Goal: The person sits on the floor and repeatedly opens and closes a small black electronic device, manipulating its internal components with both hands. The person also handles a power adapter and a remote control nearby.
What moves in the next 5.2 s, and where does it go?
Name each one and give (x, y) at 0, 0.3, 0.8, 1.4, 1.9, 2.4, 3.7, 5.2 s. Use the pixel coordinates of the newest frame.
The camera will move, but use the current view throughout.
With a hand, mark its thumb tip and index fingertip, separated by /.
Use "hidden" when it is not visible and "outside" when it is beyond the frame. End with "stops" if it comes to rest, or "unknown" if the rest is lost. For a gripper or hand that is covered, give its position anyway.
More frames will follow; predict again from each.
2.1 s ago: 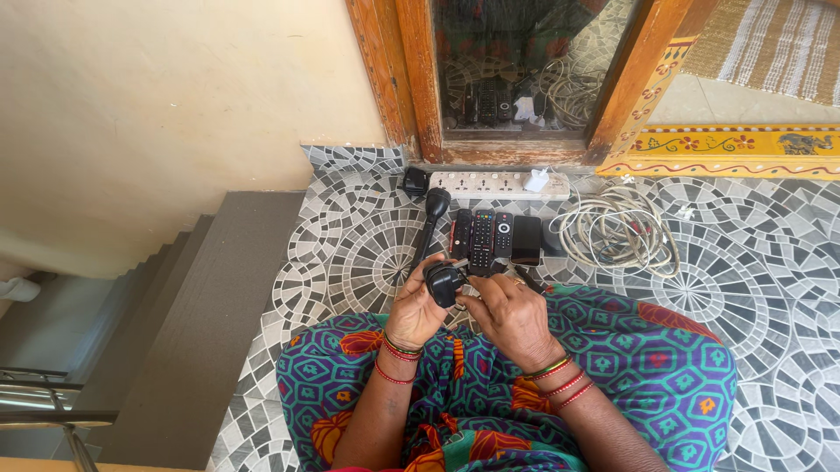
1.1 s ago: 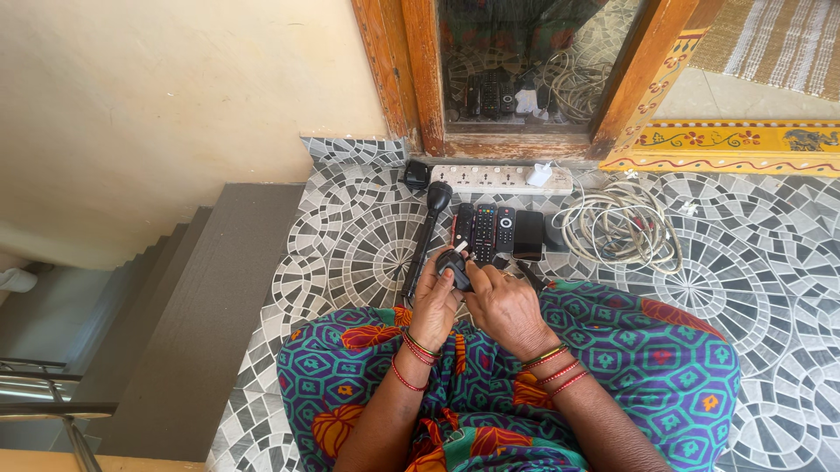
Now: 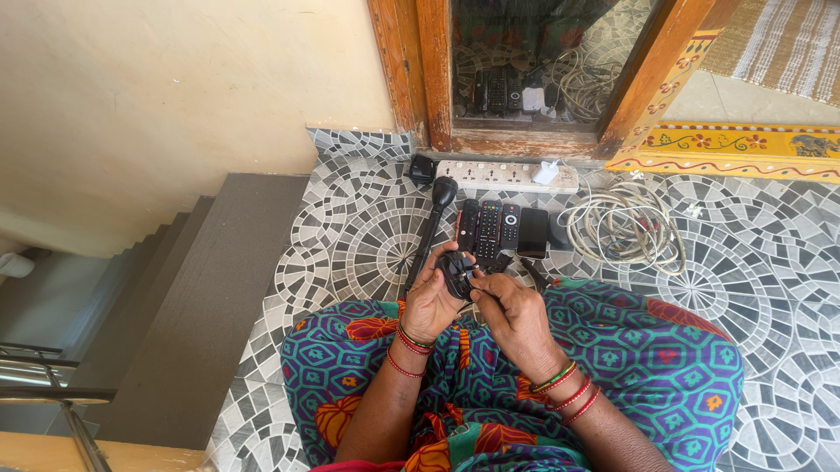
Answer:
black power adapter with cord: (454, 273) (455, 272) (461, 266) (451, 264) (398, 228) (412, 235) (479, 279) (488, 297)
left hand: (436, 269)/(454, 245) (433, 267)/(453, 244) (441, 265)/(456, 249) (459, 273)/(438, 238) (409, 230)/(383, 205) (430, 240)/(407, 209) (482, 290)/(479, 257) (496, 321)/(492, 272)
right hand: (477, 294)/(475, 282) (472, 297)/(472, 282) (476, 292)/(483, 271) (469, 284)/(476, 283) (472, 291)/(474, 291) (475, 306)/(481, 306) (524, 242)/(526, 240) (507, 251)/(516, 249)

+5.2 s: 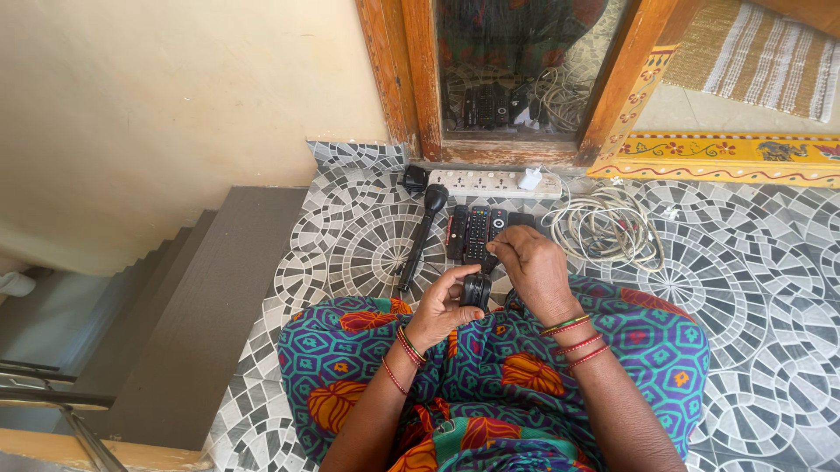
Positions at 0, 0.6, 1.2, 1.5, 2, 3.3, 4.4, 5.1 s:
black power adapter with cord: (475, 291) (465, 288) (427, 280) (424, 276) (417, 250) (433, 237) (469, 292) (467, 297)
left hand: (483, 314)/(479, 269) (472, 308)/(466, 263) (410, 287)/(426, 252) (409, 283)/(421, 247) (405, 256)/(410, 236) (447, 247)/(432, 217) (471, 305)/(475, 269) (463, 311)/(467, 278)
right hand: (492, 246)/(499, 245) (482, 263)/(485, 268) (464, 266)/(468, 267) (455, 282)/(455, 280) (451, 287)/(449, 285) (485, 286)/(482, 283) (500, 246)/(503, 245) (487, 260)/(488, 261)

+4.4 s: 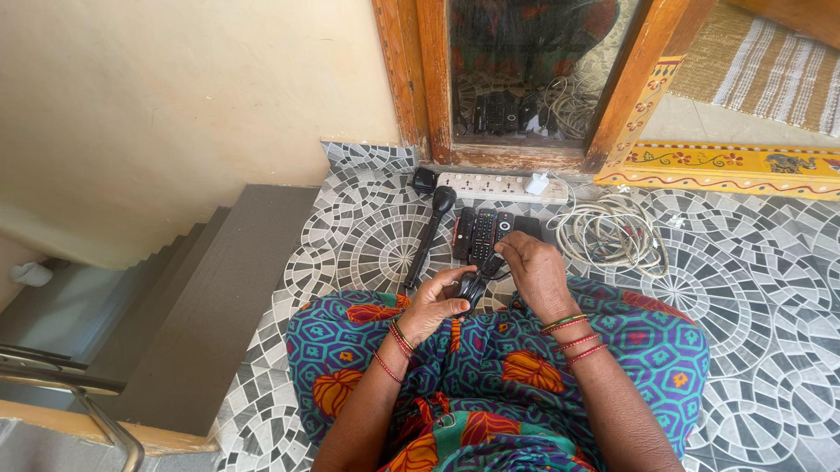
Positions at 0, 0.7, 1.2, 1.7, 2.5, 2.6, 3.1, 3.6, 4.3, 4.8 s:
black power adapter with cord: (470, 290) (467, 295) (454, 291) (431, 282) (441, 245) (442, 242) (419, 211) (411, 203) (416, 214) (452, 263)
left hand: (471, 303)/(476, 269) (463, 308)/(468, 276) (441, 302)/(454, 269) (414, 287)/(429, 257) (427, 246)/(437, 226) (428, 245)/(439, 223) (414, 212)/(411, 199) (410, 203)/(402, 186) (429, 214)/(411, 195) (460, 273)/(462, 243)
right hand: (501, 245)/(504, 245) (488, 259)/(490, 261) (472, 265)/(469, 274) (462, 274)/(463, 273) (459, 262)/(462, 264) (461, 261)/(463, 265) (459, 273)/(448, 279) (456, 283)/(446, 285) (468, 289)/(465, 286) (491, 235)/(492, 234)

